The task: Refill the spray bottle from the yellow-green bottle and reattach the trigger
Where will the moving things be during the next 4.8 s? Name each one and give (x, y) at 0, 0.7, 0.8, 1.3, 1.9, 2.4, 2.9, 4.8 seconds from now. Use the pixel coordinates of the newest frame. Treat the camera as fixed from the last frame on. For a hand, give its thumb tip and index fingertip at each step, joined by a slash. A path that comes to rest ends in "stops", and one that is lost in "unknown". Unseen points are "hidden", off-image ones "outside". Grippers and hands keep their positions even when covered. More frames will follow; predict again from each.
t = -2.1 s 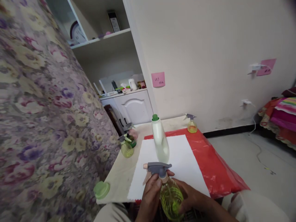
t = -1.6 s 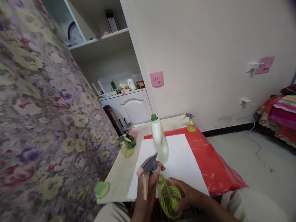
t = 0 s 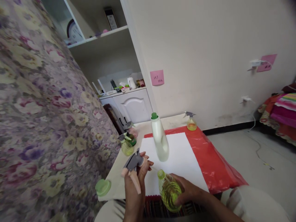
yellow-green ribbed spray bottle: (170, 192) (170, 192) (170, 191) (170, 190) (172, 182) (169, 177) (176, 151) (162, 115)
gray and peach spray trigger head: (134, 164) (138, 163) (137, 163) (108, 164) (145, 158) (146, 162) (148, 162) hidden
left hand: (149, 160)/(146, 154) (146, 163)/(145, 156) (144, 163)/(142, 157) (119, 160)/(113, 156) (143, 160)/(144, 157) (143, 163)/(145, 157) (141, 163)/(144, 158) unknown
right hand: (178, 209)/(164, 182) (177, 208)/(164, 181) (177, 208)/(164, 181) (177, 206)/(165, 179) (178, 195)/(168, 171) (174, 189)/(164, 167) (175, 154)/(176, 142) (163, 122)/(163, 109)

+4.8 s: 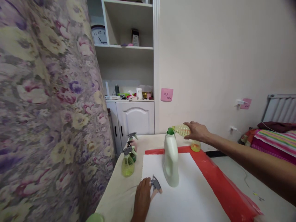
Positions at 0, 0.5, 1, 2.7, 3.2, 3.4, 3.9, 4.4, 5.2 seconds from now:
yellow-green ribbed spray bottle: (183, 130) (183, 130) (184, 129) (185, 125) (185, 125) (184, 125) (184, 125) (183, 124) (180, 124)
right hand: (185, 137)/(184, 124) (186, 137)/(184, 123) (187, 135)/(184, 122) (189, 132)/(185, 119) (190, 131)/(185, 118) (190, 131)/(184, 118) (190, 130)/(184, 118) (189, 130)/(183, 119) (188, 126)/(179, 120)

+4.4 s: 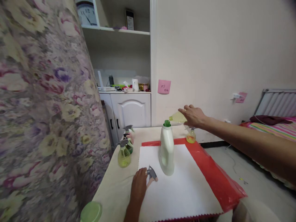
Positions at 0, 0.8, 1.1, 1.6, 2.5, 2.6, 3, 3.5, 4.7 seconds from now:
yellow-green ribbed spray bottle: (179, 117) (176, 117) (175, 117) (173, 116) (178, 119) (180, 121) (188, 168) (194, 179) (190, 193)
gray and peach spray trigger head: (152, 173) (152, 173) (152, 173) (152, 173) (152, 173) (152, 173) (151, 173) (151, 161) (160, 161)
left hand: (145, 175)/(148, 170) (145, 175)/(148, 170) (145, 175)/(148, 170) (145, 175)/(148, 170) (145, 175)/(148, 167) (145, 175)/(148, 167) (143, 176)/(147, 168) (147, 163)/(148, 158) (171, 162)/(164, 157)
right hand: (185, 123)/(179, 111) (184, 119)/(176, 112) (182, 117)/(174, 113) (176, 117)/(169, 117) (184, 126)/(177, 115) (184, 129)/(181, 116) (194, 172)/(186, 161) (202, 187)/(188, 168) (196, 210)/(185, 181)

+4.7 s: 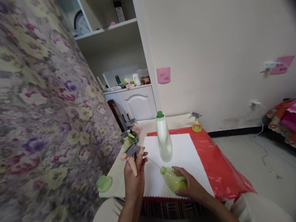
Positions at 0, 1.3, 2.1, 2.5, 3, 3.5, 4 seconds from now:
gray and peach spray trigger head: (133, 152) (155, 166) (157, 164) (155, 163) (154, 162) stops
left hand: (142, 154)/(140, 149) (163, 166)/(159, 159) (165, 166)/(162, 158) (164, 163)/(164, 161) (165, 164)/(163, 160) stops
right hand: (176, 194)/(173, 168) (175, 189)/(174, 165) stops

